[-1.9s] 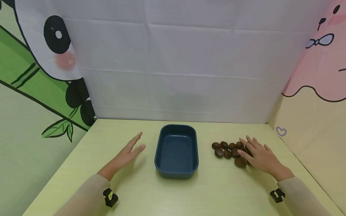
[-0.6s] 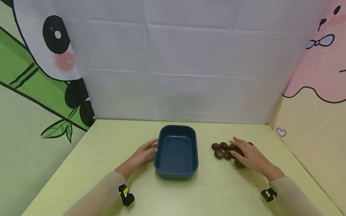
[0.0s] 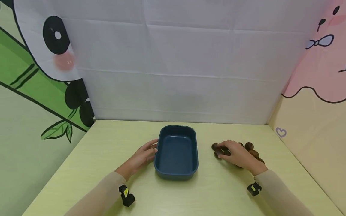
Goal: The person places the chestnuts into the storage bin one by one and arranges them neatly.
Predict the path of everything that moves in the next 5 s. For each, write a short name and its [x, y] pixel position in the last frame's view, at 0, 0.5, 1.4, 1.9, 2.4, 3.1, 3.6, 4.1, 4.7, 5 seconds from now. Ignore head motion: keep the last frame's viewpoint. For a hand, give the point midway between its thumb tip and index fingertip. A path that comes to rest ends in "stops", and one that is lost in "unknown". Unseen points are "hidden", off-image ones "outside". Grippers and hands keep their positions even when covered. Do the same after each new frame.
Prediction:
dark brown chestnut: [218, 154] [219, 154] [210, 135] [186, 126] [169, 133] [168, 137] stops
right hand: [213, 150] [212, 153] [203, 135] [179, 127] [162, 134] [163, 136] [165, 131] [183, 128] [208, 141] [209, 146]

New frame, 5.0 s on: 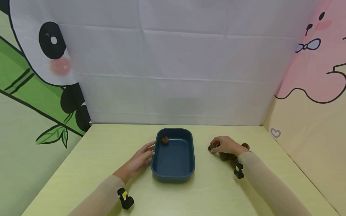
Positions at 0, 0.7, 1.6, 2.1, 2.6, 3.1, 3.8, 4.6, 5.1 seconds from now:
brown chestnut: [212, 148] [210, 145] [186, 131] [169, 138] [165, 143] [164, 146] stops
right hand: [205, 147] [203, 145] [178, 133] [162, 139] [157, 145] [158, 147] [159, 143] [187, 131] [209, 137]

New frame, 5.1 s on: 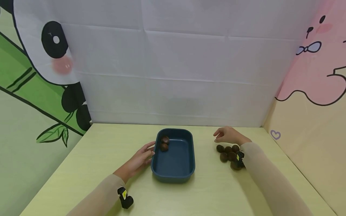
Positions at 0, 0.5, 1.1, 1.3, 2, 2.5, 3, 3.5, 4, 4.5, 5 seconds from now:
dark brown chestnut: [220, 149] [220, 148] [219, 146] [217, 143] [202, 134] [181, 136] [164, 146] [162, 151] [162, 154] stops
right hand: [209, 138] [213, 148] [211, 146] [210, 143] [196, 135] [175, 136] [158, 147] [156, 152] [157, 153] [159, 149] [167, 143]

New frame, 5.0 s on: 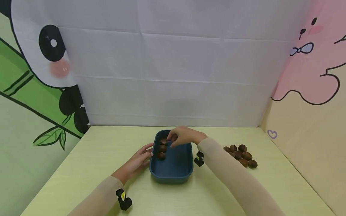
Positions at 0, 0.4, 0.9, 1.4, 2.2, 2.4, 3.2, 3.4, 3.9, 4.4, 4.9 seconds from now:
dark brown chestnut: [222, 157] [222, 157] [222, 157] [220, 157] [215, 152] [212, 149] [182, 155] [172, 158] [162, 161] stops
right hand: [165, 144] [182, 143] [206, 151] [212, 157] [209, 151] [205, 150] [175, 155] [166, 159] [155, 162] [153, 163] [157, 160]

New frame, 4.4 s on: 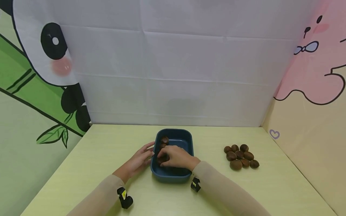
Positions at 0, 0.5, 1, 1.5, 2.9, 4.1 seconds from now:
large brown chestnut: [236, 164] [236, 164] [236, 164] [236, 164] [236, 165] [190, 151]
right hand: [155, 161] [158, 159] [175, 151] [202, 154] [228, 163] [183, 152]

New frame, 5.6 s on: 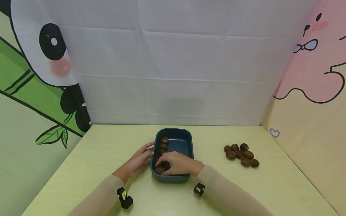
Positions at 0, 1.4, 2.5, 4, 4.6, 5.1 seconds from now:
dark brown chestnut: [231, 155] [231, 155] [226, 151] [174, 133] [173, 139] [173, 140]
right hand: [154, 170] [218, 151] [218, 150] [166, 133] [167, 138] [166, 138]

